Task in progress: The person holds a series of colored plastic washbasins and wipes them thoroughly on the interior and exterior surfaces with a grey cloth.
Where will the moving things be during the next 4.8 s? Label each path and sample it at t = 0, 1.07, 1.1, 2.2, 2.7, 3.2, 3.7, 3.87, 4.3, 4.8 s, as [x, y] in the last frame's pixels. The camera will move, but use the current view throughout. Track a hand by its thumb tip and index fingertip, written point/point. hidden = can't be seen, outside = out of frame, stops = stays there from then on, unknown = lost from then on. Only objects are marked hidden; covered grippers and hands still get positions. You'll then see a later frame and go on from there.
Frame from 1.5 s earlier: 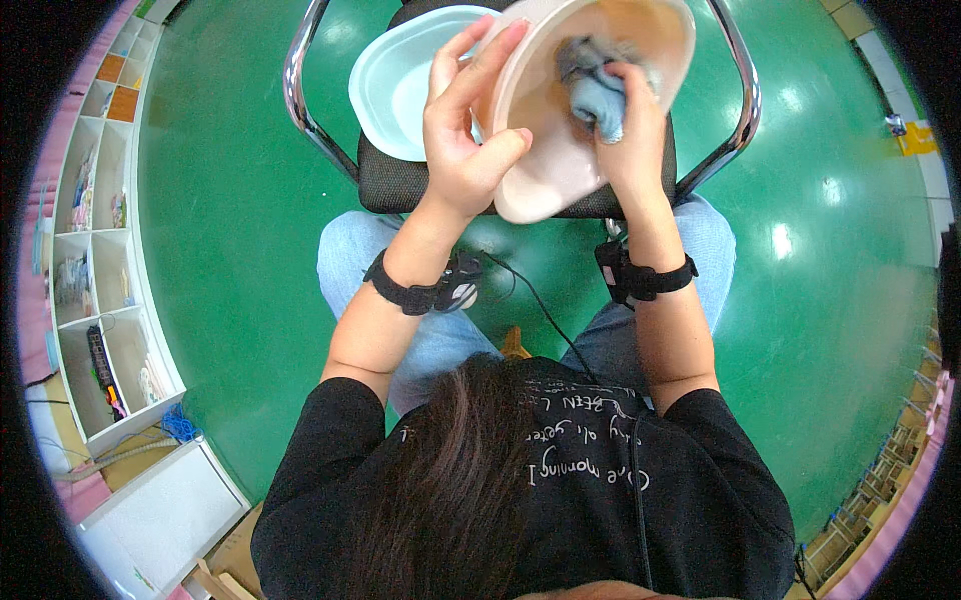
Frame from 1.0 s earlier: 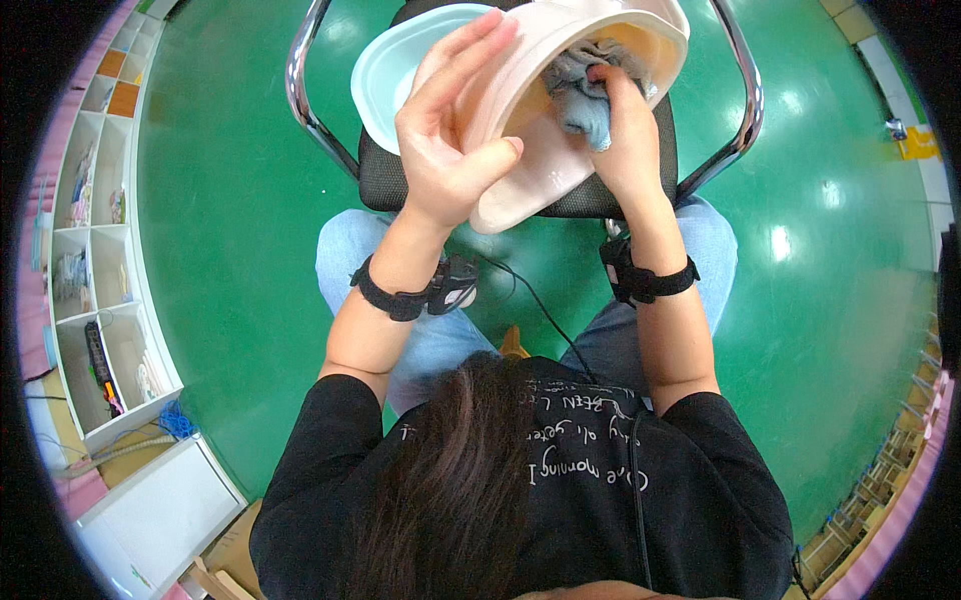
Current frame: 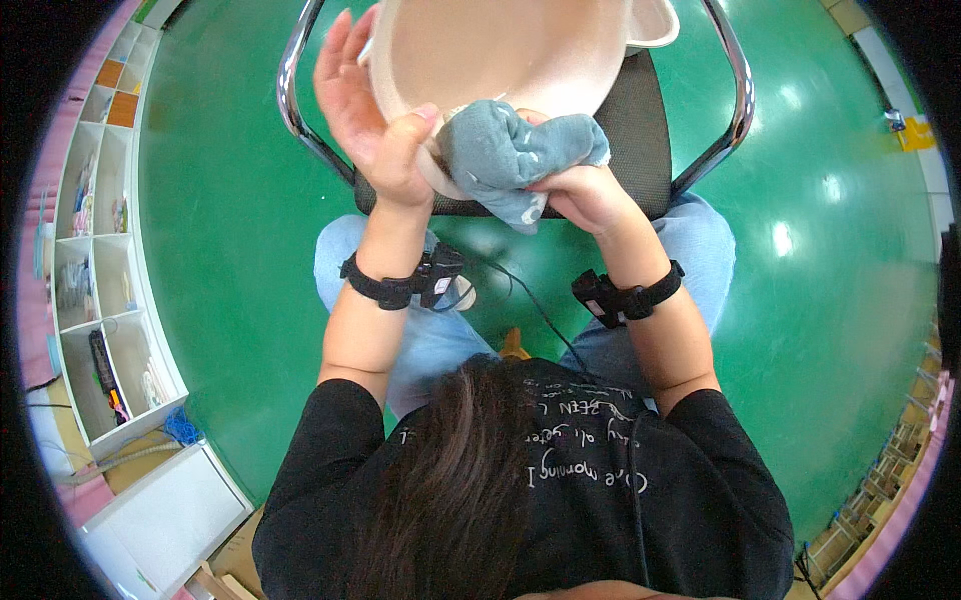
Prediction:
grey-blue cloth: [514, 153] [649, 121] [650, 121] [638, 120] [639, 113] [642, 99] [623, 97] [620, 86] [511, 116] [638, 86]
pale pink washbasin: [500, 63] outside outside [609, 13] stops
light blue washbasin: [469, 87] [469, 87] [469, 87] [469, 87] [469, 87] [469, 87] [459, 73] [472, 78] [497, 51] [529, 118]
left hand: [426, 108]/[345, 18] outside outside outside outside [489, 146]/[486, 115] [442, 92]/[446, 77] [438, 76]/[453, 66] [458, 84]/[486, 81] [497, 119]/[509, 123]
right hand: [526, 185]/[505, 125] [649, 150]/[660, 112] [648, 150]/[661, 112] [635, 145]/[647, 111] [639, 136]/[645, 102] [652, 108]/[657, 83] [636, 101]/[643, 76] [597, 107]/[629, 77] [516, 146]/[501, 108] [623, 80]/[631, 64]

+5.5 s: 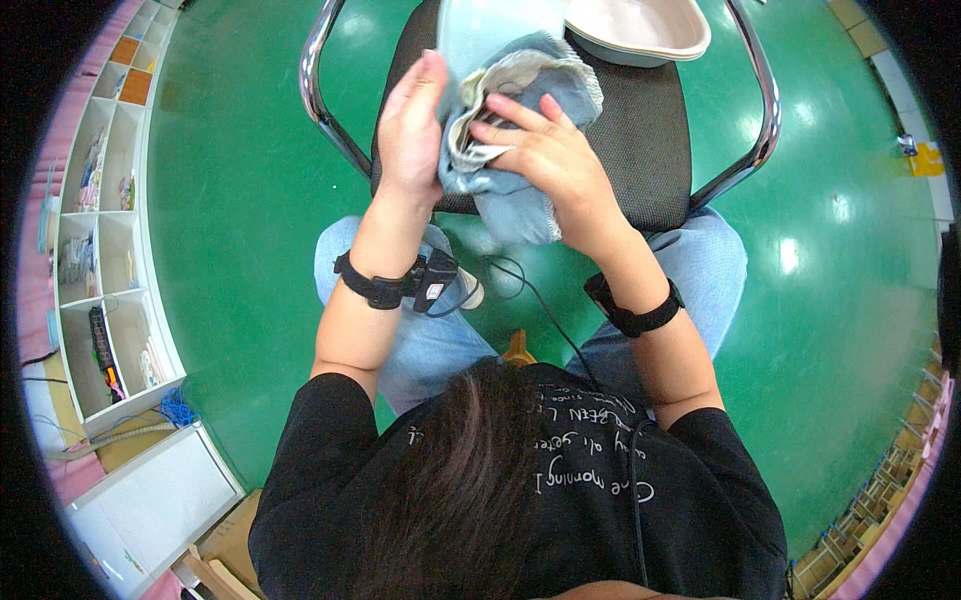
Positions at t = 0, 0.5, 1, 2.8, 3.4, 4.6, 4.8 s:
grey-blue cloth: [518, 127] [522, 119] [662, 90] [571, 107] [660, 96] [682, 110] [670, 112]
light blue washbasin: [499, 37] [452, 63] [489, 63] [489, 86] [529, 85] [557, 121] [543, 139]
left hand: [428, 57]/[464, 54] [348, 61]/[396, 28] [343, 65]/[390, 31] [401, 50]/[432, 45] [444, 69]/[476, 75] [430, 117]/[464, 122] [434, 111]/[452, 114]
right hand: [524, 173]/[498, 159] [529, 169]/[512, 158] [622, 111]/[653, 85] [560, 145]/[568, 99] [645, 95]/[663, 79] [653, 103]/[631, 91] [633, 111]/[615, 102]

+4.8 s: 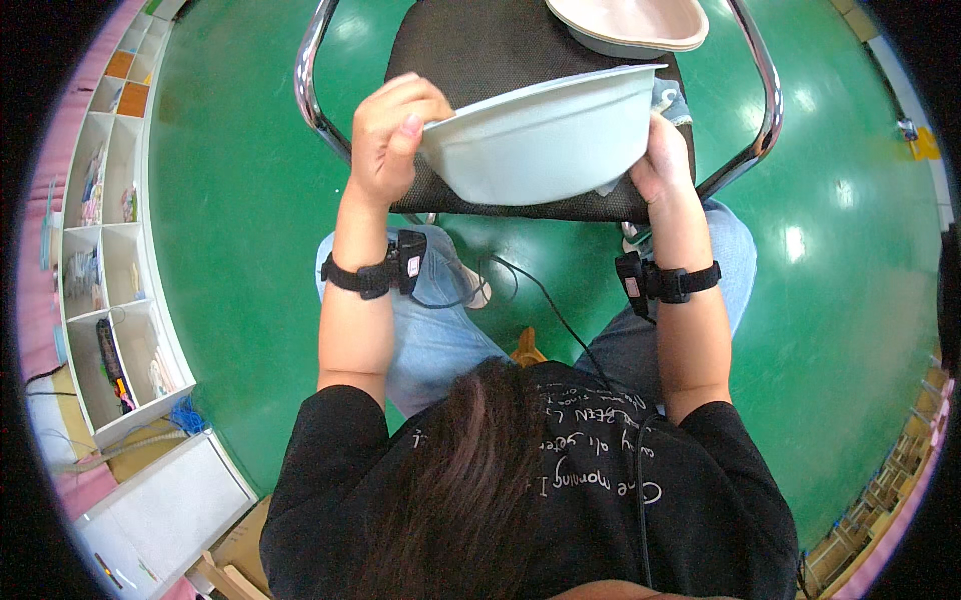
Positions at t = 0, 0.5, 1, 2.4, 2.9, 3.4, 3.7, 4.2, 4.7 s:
grey-blue cloth: [670, 105] [667, 101] [680, 85] [539, 148] [560, 159] [569, 102] [526, 151] [573, 128] [731, 121]
light blue washbasin: [541, 138] [541, 183] [514, 113] [564, 120] [565, 127] [583, 146] [566, 140] [541, 105] outside
left hand: [428, 116]/[447, 117] [453, 137]/[444, 131] [419, 75]/[426, 67] [500, 112]/[499, 79] [497, 114]/[499, 83] [521, 125]/[526, 97] [490, 108]/[500, 90] [434, 70]/[449, 40] outside
right hand: [632, 105]/[614, 97] [655, 102]/[655, 89] [681, 88]/[692, 71] [531, 166]/[521, 135] [580, 174]/[570, 148] [587, 123]/[585, 87] [544, 169]/[524, 138] [585, 160]/[579, 115] [739, 134]/[757, 113]

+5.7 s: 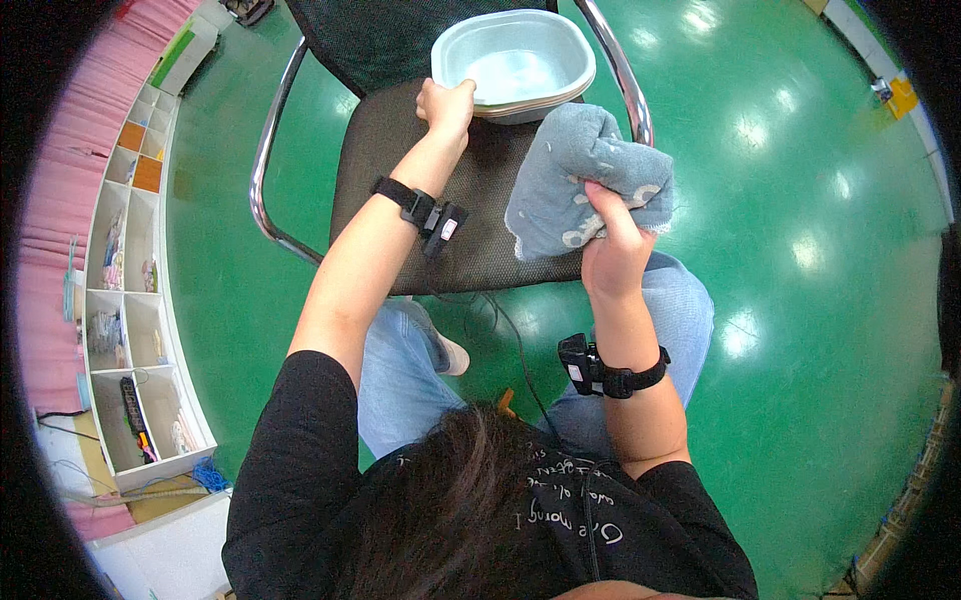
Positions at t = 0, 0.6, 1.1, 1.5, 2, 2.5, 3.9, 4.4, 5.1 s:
grey-blue cloth: [583, 177] [561, 186] [554, 184] [478, 186] [480, 183] [592, 142] [468, 207] [555, 167] [472, 209]
pale pink washbasin: [514, 109] [502, 123] [391, 230] [331, 206] [343, 191] [348, 200] [216, 221] [292, 223] [234, 220]
light blue washbasin: [514, 63] [508, 70] [424, 145] [380, 165] [389, 161] [391, 170] [242, 181] [331, 190] [258, 186]
nested beige and blue washbasins: [518, 118] [506, 129] [398, 236] [363, 203] [385, 181] [415, 196] [298, 211] [376, 212] [318, 214]
left hand: [469, 89]/[435, 81] [464, 104]/[463, 98] [368, 202]/[380, 189] [358, 222]/[388, 203] [391, 218]/[407, 209] [406, 227]/[417, 231] [366, 205]/[381, 209] [383, 213]/[409, 213] [367, 210]/[388, 208]
right hand: [591, 186]/[608, 156] [559, 179]/[566, 160] [570, 166]/[577, 154] [454, 199]/[485, 165] [456, 192]/[483, 157] [561, 133]/[581, 110] [446, 217]/[454, 195] [512, 162]/[534, 133] [449, 222]/[457, 197]

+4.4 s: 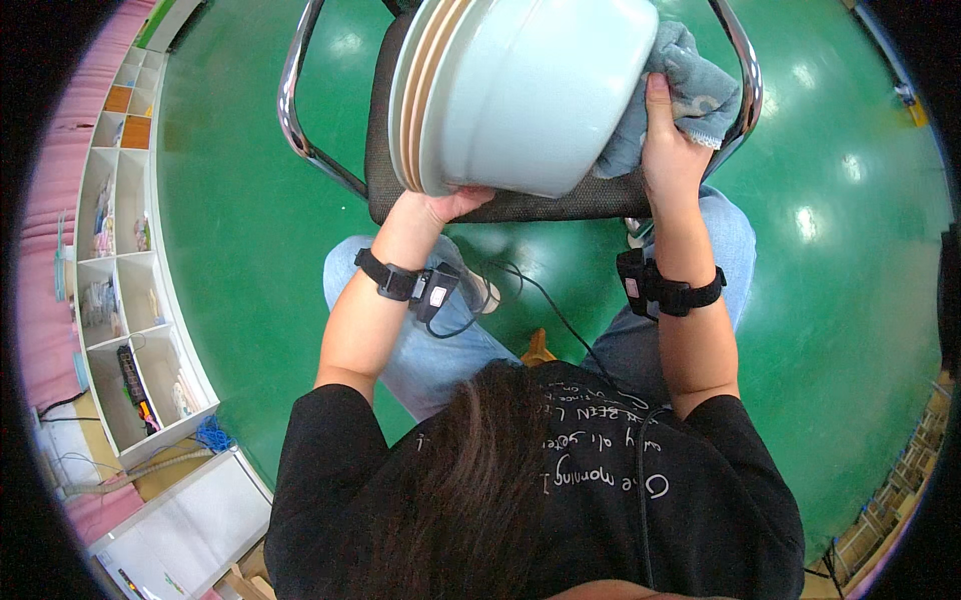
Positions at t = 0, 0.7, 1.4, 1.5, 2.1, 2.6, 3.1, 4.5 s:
grey-blue cloth: [683, 93] [596, 117] [712, 94] [704, 90] [561, 144] [534, 152] [624, 94] [610, 105]
pale pink washbasin: [410, 90] [312, 85] [511, 93] [499, 93] [376, 77] [270, 87] [287, 98] [536, 96]
light blue washbasin: [398, 90] [303, 85] [499, 90] [487, 90] [367, 74] hidden hidden [496, 80]
nested beige and blue washbasins: [533, 90] [439, 86] [581, 102] [568, 102] [477, 70] [404, 80] [440, 95] [554, 121]
left hand: [458, 119]/[490, 121] [434, 116]/[461, 115] [483, 131]/[504, 139] [478, 123]/[503, 128] [473, 121]/[488, 125] [436, 113]/[479, 112] [384, 123]/[444, 97] [453, 134]/[454, 121]
right hand: [643, 79]/[663, 58] [568, 127]/[578, 103] [672, 78]/[711, 63] [668, 80]/[703, 63] [566, 153]/[560, 129] [529, 167]/[527, 133] [591, 94]/[615, 70] [598, 129]/[611, 84]

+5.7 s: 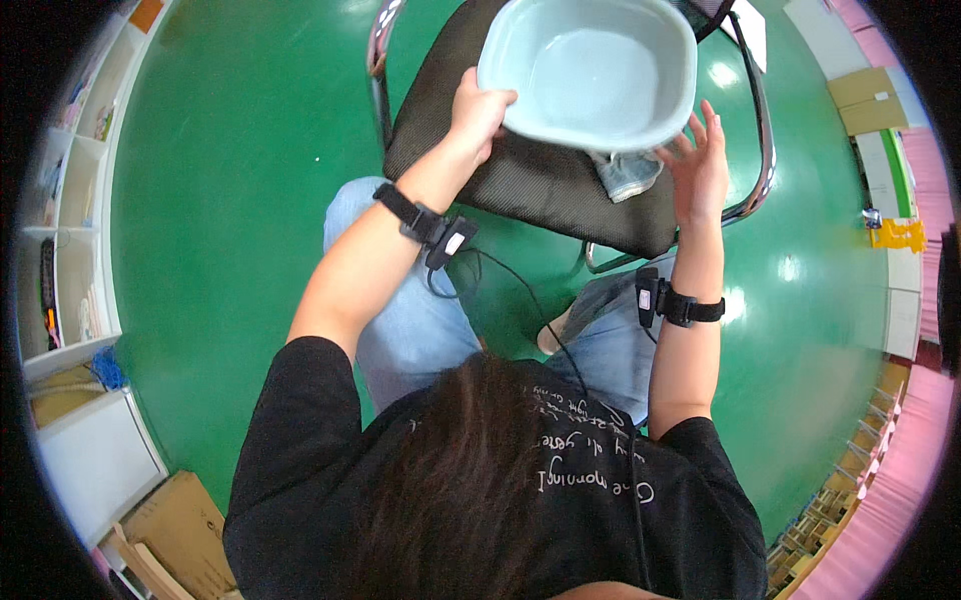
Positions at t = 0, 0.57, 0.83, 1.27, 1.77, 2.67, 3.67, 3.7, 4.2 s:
light blue washbasin: [587, 72] [574, 142] [589, 134] outside hidden hidden hidden hidden hidden
left hand: [508, 109]/[492, 87] [484, 104]/[484, 115] [490, 104]/[492, 118] [253, 23]/[276, 40] unknown
right hand: [682, 127]/[681, 118] [650, 171]/[663, 148] [676, 149]/[682, 123] outside unknown

